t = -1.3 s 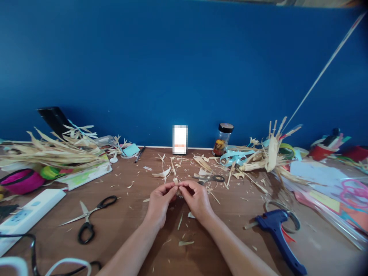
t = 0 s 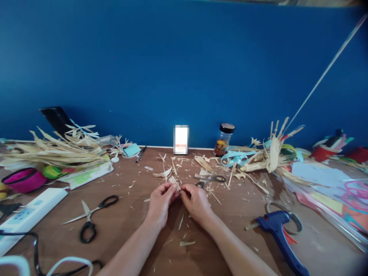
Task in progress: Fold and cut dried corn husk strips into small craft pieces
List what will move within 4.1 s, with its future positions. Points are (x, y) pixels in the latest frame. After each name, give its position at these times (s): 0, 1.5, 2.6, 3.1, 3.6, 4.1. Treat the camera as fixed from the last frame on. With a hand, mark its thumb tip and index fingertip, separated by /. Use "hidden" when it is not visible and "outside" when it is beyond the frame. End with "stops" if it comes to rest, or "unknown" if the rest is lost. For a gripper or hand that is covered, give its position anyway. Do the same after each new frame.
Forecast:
small folded corn husk piece: (175, 184) (180, 185) (181, 188) (182, 189) (181, 187) (180, 185)
left hand: (178, 185)/(175, 185) (181, 189)/(181, 189) (183, 190)/(182, 191) (184, 190)/(183, 192) (183, 191)/(186, 185) (181, 190)/(181, 181)
right hand: (182, 192)/(177, 193) (185, 187)/(182, 187) (183, 186)/(181, 187) (183, 186)/(181, 187) (183, 185)/(179, 185) (183, 185)/(181, 181)

